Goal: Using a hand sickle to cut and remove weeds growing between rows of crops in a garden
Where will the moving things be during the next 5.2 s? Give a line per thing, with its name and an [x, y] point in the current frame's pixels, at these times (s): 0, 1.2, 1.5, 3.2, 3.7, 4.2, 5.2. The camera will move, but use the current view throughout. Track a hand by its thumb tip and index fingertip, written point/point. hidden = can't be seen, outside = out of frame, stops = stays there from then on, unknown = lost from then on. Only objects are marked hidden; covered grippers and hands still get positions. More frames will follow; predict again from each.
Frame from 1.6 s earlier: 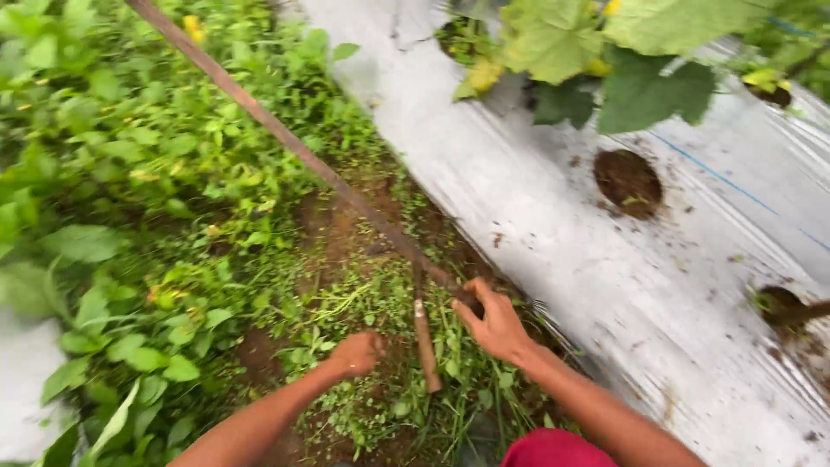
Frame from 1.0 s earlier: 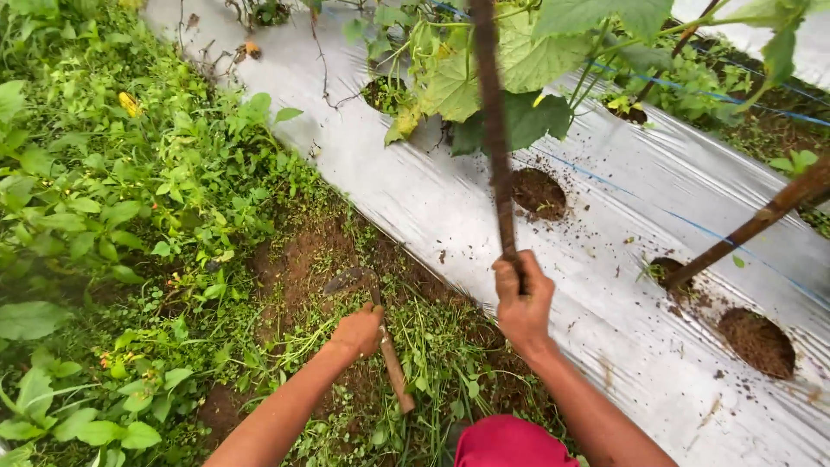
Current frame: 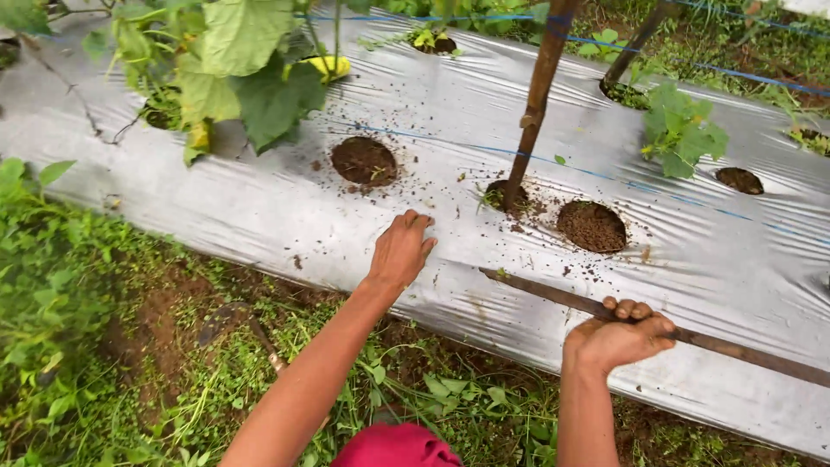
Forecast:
long wooden stake: [681, 335] [450, 235] stops
small green weed sprig: [488, 198] [458, 187] [467, 239] hidden hidden hidden hidden
bunch of cut weeds: [357, 376] [357, 376] [357, 376] [357, 376] [357, 376] [357, 376] [288, 367]
left hand: [431, 240]/[429, 226] [465, 196]/[462, 203] [473, 249]/[467, 251] unknown
right hand: [671, 327]/[656, 319] [567, 248]/[561, 246] [469, 263]/[467, 252] [381, 411]/[363, 390] [371, 384]/[365, 363] [347, 426]/[340, 419] [314, 351]/[306, 345]

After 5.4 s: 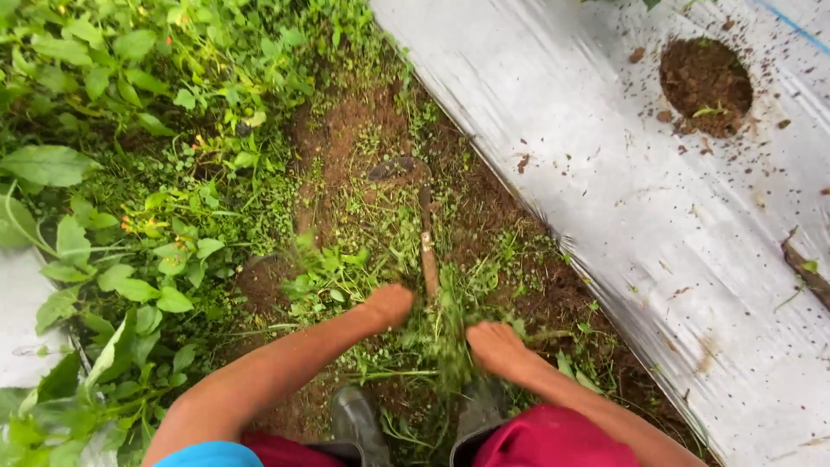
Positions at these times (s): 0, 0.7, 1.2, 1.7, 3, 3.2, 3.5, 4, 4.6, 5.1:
hand sickle with wooden handle: [425, 227] [425, 227] [425, 227] [425, 227] [437, 249] [454, 271] [476, 275] [472, 269] [421, 223] [307, 239]
bunch of cut weeds: [445, 331] [442, 316] [438, 316] [407, 345] stops
left hand: [397, 318]/[395, 317] [400, 273]/[408, 266] [406, 294]/[408, 283] [425, 277]/[414, 273] [453, 276]/[442, 277] [466, 290]/[455, 267] [468, 310]/[454, 289] [442, 352]/[441, 316] [258, 246]/[261, 222] [194, 270]/[203, 267]
right hand: [485, 353]/[487, 360] [471, 319]/[471, 322] [474, 293]/[461, 277] [457, 250]/[452, 228] [475, 278]/[468, 268] [462, 263]/[463, 254] [473, 288]/[474, 297] [464, 287]/[461, 268] [427, 265]/[435, 259] [315, 257]/[327, 277]

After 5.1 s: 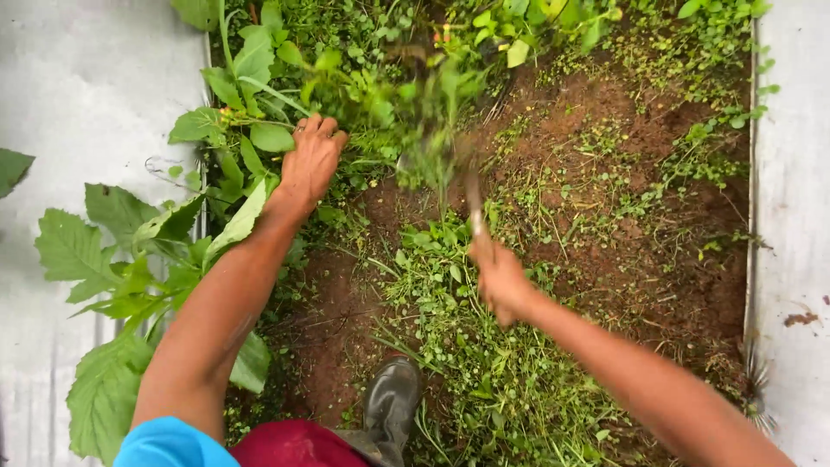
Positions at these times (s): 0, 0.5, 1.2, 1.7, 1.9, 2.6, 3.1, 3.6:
hand sickle with wooden handle: [473, 208] [474, 171] [556, 270] [561, 268] [586, 255] [577, 225] [582, 225] [583, 245]
thin dark stick with tangled weeds: hidden hidden hidden hidden hidden hidden outside [309, 33]
left hand: [329, 152]/[337, 152] [334, 176]/[338, 176] [432, 127]/[381, 96] [438, 102]/[384, 69] [460, 52]/outside [384, 41]/[384, 45] [377, 49]/[379, 62] [333, 257]/[333, 298]
right hand: [478, 240]/[473, 265] [470, 201]/[459, 216] [545, 307]/[538, 310] [551, 315]/[546, 313] [569, 298]/[564, 302] [562, 268]/[566, 268] [567, 266]/[582, 254] [562, 276]/[561, 289]

